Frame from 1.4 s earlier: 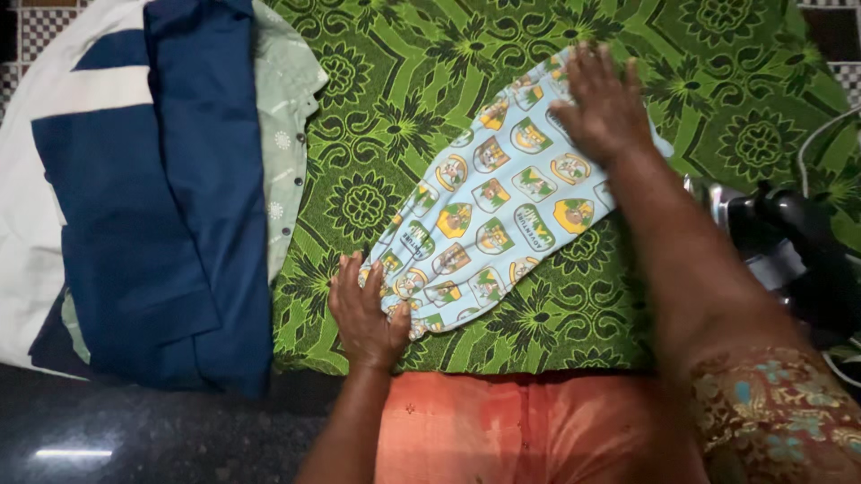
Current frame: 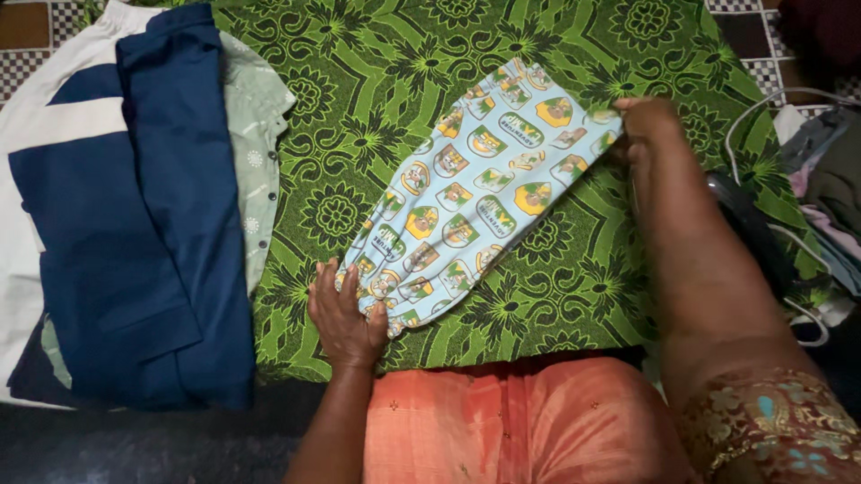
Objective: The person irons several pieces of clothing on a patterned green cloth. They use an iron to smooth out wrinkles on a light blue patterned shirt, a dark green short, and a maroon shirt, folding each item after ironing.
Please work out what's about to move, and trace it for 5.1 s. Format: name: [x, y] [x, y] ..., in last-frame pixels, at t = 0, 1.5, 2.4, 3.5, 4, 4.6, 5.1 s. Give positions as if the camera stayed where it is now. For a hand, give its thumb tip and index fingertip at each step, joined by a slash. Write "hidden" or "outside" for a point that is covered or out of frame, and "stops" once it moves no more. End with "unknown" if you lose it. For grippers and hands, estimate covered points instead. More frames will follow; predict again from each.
black and chrome iron: [747, 235] [572, 243] [397, 236] [531, 221] [582, 234] [472, 162] [500, 135]
left hand: [380, 299]/[351, 267] [410, 299]/[349, 227] [408, 289]/[338, 226] [409, 294]/[340, 225] [426, 268]/[370, 207] stops
right hand: [628, 111]/[614, 100] [561, 254]/[582, 165] [405, 243]/[376, 186] [544, 225]/[539, 170] [604, 255]/[607, 193] [483, 159]/[464, 112] [514, 126]/[500, 73]

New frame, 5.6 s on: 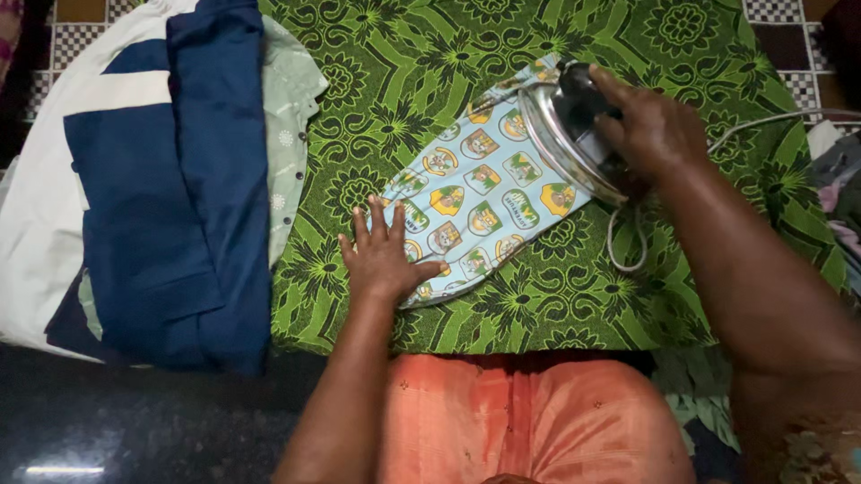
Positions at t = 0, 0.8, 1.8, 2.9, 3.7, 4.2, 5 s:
light blue patterned shorts: [491, 181] [491, 181] [491, 181] [551, 202] [669, 346] [610, 252] [568, 186]
black and chrome iron: [581, 132] [648, 113] [708, 184] [726, 242] [723, 248] [729, 253] [721, 245]
left hand: [448, 269]/[399, 203] [443, 263]/[396, 198] [442, 259]/[395, 193] [394, 271]/[402, 223] [608, 237]/[554, 209] unknown
right hand: [598, 128]/[596, 73] [661, 113]/[680, 53] [723, 176]/[760, 115] [745, 237]/[794, 184] [739, 244]/[785, 194] [739, 252]/[789, 201] [733, 246]/[785, 192]

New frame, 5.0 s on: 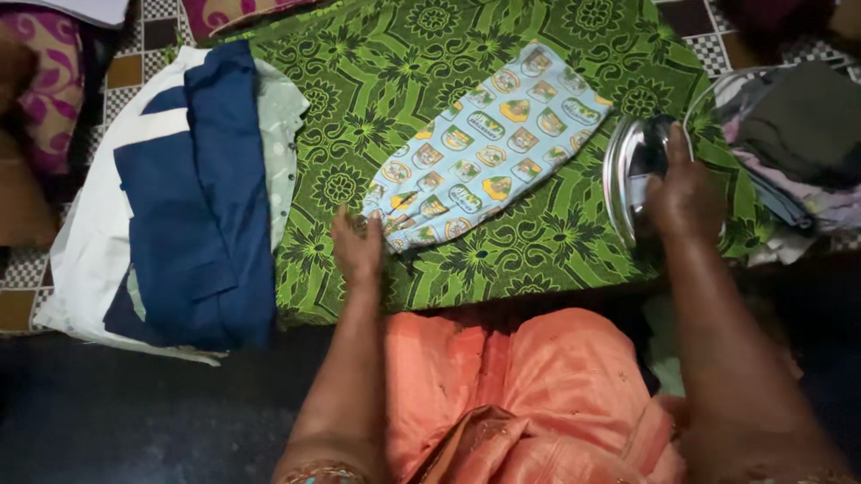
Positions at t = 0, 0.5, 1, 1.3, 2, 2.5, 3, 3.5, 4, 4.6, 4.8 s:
light blue patterned shorts: [484, 148] [452, 124] stops
black and chrome iron: [643, 184] [607, 190] [414, 169] [395, 175] [435, 176] [512, 194] [440, 152] [496, 100] [543, 76] [616, 125] [605, 166]
left hand: [383, 222]/[355, 212] [414, 232]/[366, 198] [415, 229]/[365, 196] [412, 226]/[365, 195] [411, 227]/[366, 196] [406, 225]/[363, 195] [407, 227]/[365, 198] [402, 228]/[360, 197] [397, 224]/[357, 194] stops
right hand: [653, 182]/[681, 126] [617, 194]/[638, 133] [432, 175]/[420, 120] [409, 175]/[386, 133] [449, 176]/[432, 136] [526, 191]/[513, 144] [473, 159]/[435, 130] [514, 100]/[493, 65] [562, 76]/[544, 30] [629, 121]/[645, 61] [615, 167]/[634, 109]

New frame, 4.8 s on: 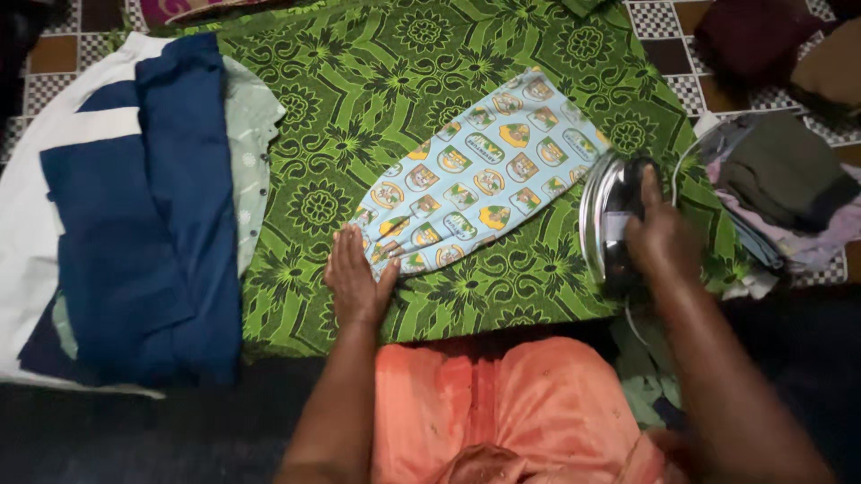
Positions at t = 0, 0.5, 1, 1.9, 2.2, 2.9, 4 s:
light blue patterned shorts: [482, 172] [493, 174] [505, 188] [386, 336] outside [146, 219] [146, 219]
black and chrome iron: [619, 219] [634, 239] [640, 255] [649, 262] [649, 257] hidden [647, 258]
left hand: [397, 264]/[353, 229] [396, 225]/[358, 220] [411, 240]/[400, 230] [235, 375]/[262, 314] outside [295, 167]/[240, 133] [456, 300]/[409, 233]
right hand: [630, 222]/[652, 165] [630, 247]/[666, 191] [634, 255]/[674, 198] [647, 253]/[692, 198] [645, 253]/[696, 196] unknown

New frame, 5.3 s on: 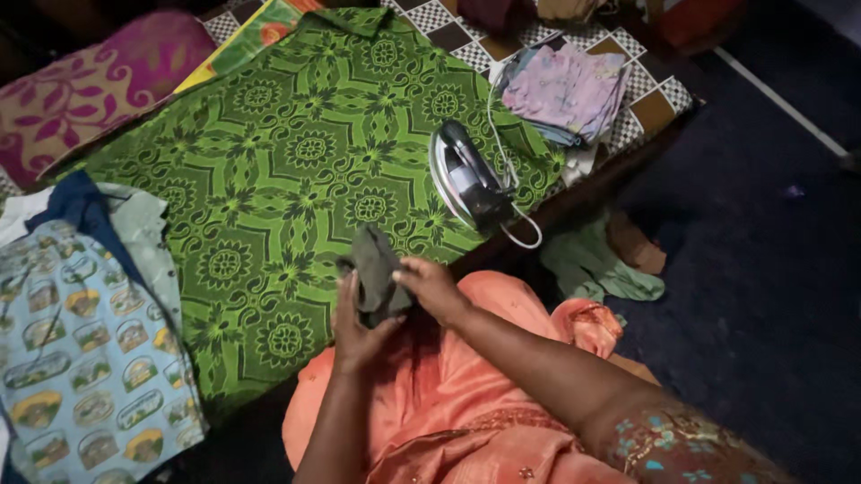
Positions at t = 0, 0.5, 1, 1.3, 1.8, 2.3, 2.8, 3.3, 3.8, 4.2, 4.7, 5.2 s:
dark green shorts: [375, 274] [372, 285] [388, 283] [399, 270] [407, 266] [399, 306] [350, 224] [299, 143] [332, 212] [319, 214] [338, 228] [334, 223]
left hand: [402, 318]/[344, 271] [394, 306]/[365, 283] [358, 284]/[375, 270] [313, 288]/[347, 268] [321, 286]/[308, 284] [369, 303]/[331, 277] [229, 215]/[217, 204] [259, 215]/[235, 199] [312, 292]/[283, 282] [314, 275]/[278, 264] stops
right hand: [395, 268]/[392, 258] [390, 297]/[374, 264] [410, 277]/[396, 260] [450, 228]/[432, 217] [457, 215]/[423, 211] [411, 296]/[390, 226] [389, 140]/[383, 127] [396, 164]/[393, 155] [428, 236]/[423, 231] [389, 212]/[380, 201] [364, 155]/[356, 124] [339, 160]/[336, 136]

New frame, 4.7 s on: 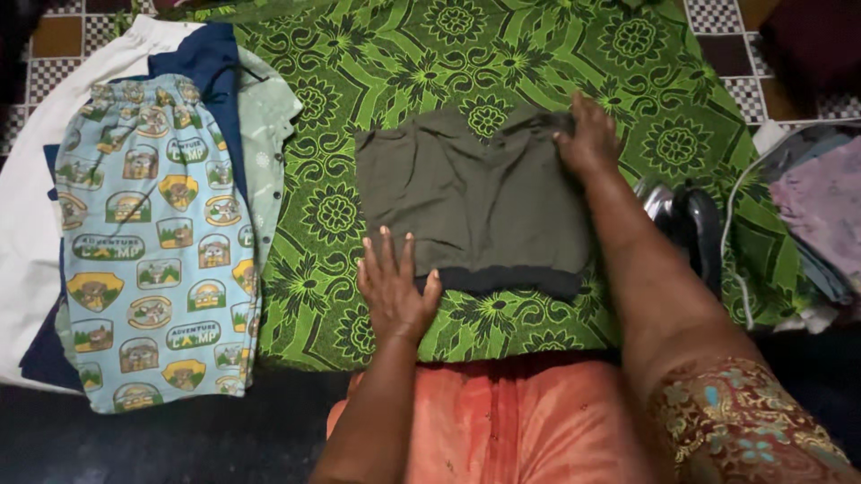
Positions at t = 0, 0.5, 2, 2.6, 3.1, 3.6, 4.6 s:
black and chrome iron: [686, 235] [686, 235] [686, 235] [686, 235] [686, 235] [686, 235] [680, 276]
dark green shorts: [474, 202] [477, 201] [487, 190] [492, 195] [484, 193] [494, 205] [494, 205]
left hand: [435, 272]/[406, 232] [435, 272]/[408, 232] [444, 262]/[409, 229] [382, 134]/[378, 129] [352, 122]/[339, 111] [444, 275]/[380, 224] [443, 290]/[383, 251]
right hand: [556, 135]/[573, 93] [528, 130]/[544, 98] [498, 168]/[525, 133] [498, 167]/[523, 132] [498, 169]/[522, 135] [505, 187]/[533, 141] [688, 283]/[711, 247]

